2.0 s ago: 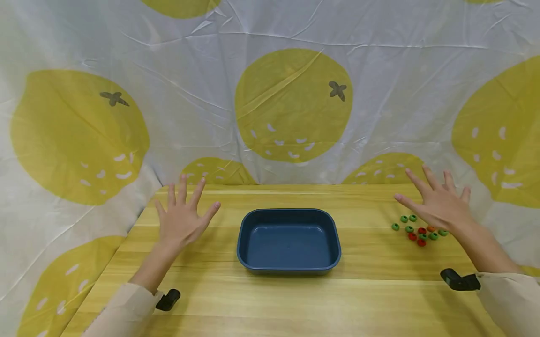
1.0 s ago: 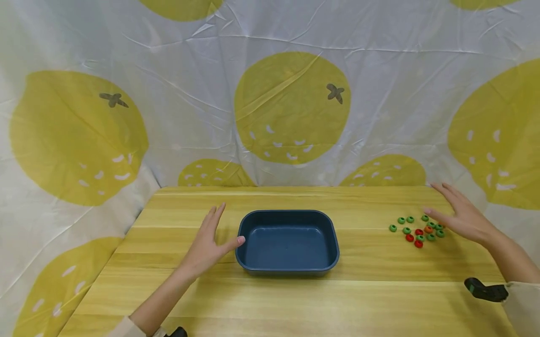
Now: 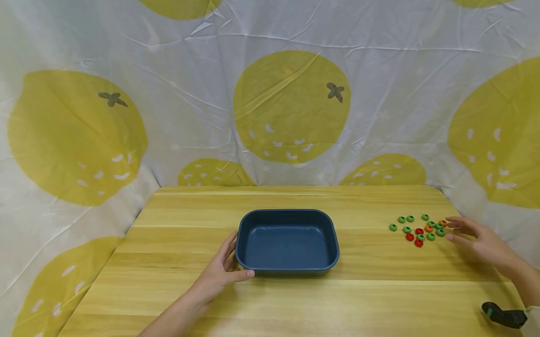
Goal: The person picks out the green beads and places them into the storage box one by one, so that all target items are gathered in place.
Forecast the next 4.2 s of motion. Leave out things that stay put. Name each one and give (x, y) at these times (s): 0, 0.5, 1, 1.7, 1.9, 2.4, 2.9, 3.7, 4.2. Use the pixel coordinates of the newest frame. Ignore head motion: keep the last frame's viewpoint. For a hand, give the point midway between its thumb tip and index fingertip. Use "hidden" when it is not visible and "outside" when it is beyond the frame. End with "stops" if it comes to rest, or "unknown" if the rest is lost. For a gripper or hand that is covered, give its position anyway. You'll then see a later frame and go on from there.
green bead: (440, 233) (440, 233) (439, 234) (436, 227) (430, 223) (409, 217) (391, 213) (357, 206) (332, 201)
right hand: (441, 226) (437, 233) (437, 235) (432, 228) (425, 226) (406, 219) (386, 215) (354, 209) (328, 204)

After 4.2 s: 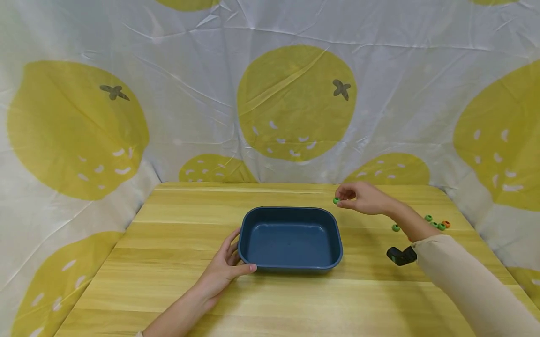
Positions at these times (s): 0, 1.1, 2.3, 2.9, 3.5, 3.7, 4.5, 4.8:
green bead: (337, 200) (290, 199) (259, 226) stops
right hand: (332, 203) (285, 203) (257, 214) (268, 210) (286, 207) (293, 207) (321, 208) (331, 210)

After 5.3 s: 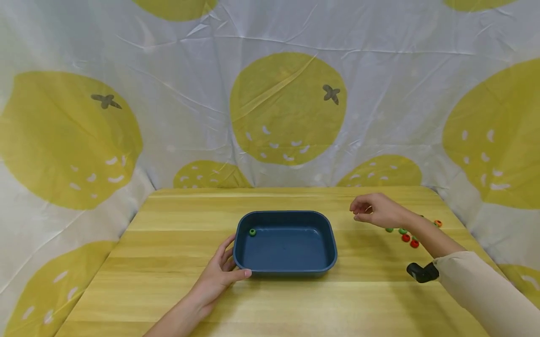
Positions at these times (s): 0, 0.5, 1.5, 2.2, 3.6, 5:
green bead: (425, 237) (425, 237) (425, 237) (424, 235) (403, 219) (350, 207)
right hand: (349, 217) (372, 220) (412, 224) (422, 237) (397, 222) (347, 211)

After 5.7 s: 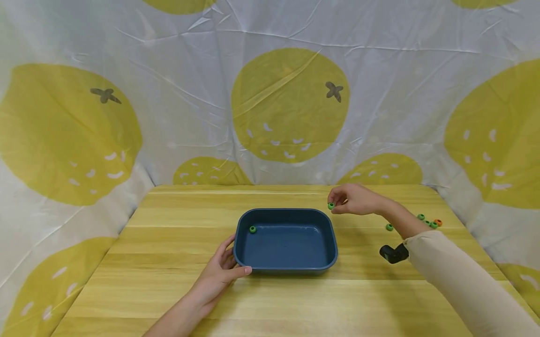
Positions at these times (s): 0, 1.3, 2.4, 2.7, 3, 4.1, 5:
green bead: (331, 206) (285, 207) (266, 257) stops
right hand: (326, 210) (279, 210) (267, 213) (276, 211) (288, 209) (320, 207) (359, 207)

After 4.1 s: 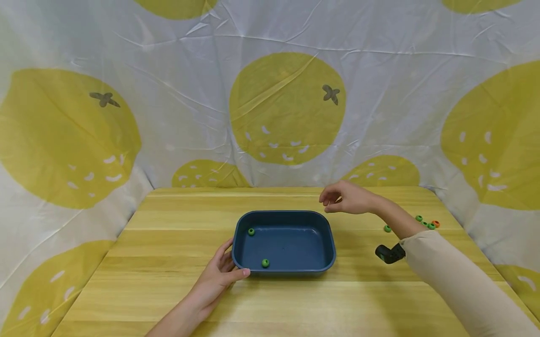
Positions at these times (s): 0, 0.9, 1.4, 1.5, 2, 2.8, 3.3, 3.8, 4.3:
green bead: (415, 238) (415, 238) (415, 238) (415, 238) (415, 238) (414, 238) (413, 231) (397, 221) (380, 215)
right hand: (318, 209) (356, 209) (383, 211) (388, 212) (406, 225) (410, 240) (409, 234) (393, 223) (376, 217)

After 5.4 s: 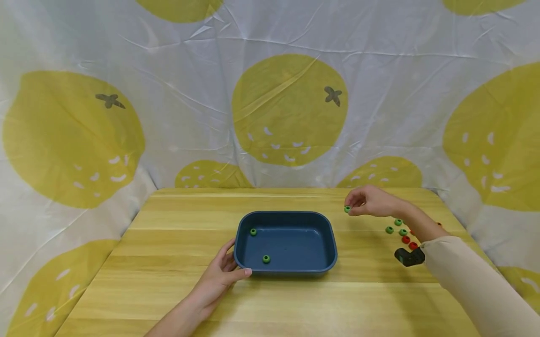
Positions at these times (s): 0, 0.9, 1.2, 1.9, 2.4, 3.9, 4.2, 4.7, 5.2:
green bead: (348, 209) (311, 205) (297, 207) (269, 214) (262, 234) stops
right hand: (343, 212) (307, 208) (292, 210) (264, 216) (264, 213) (337, 204) (352, 203) (380, 204) (409, 210)

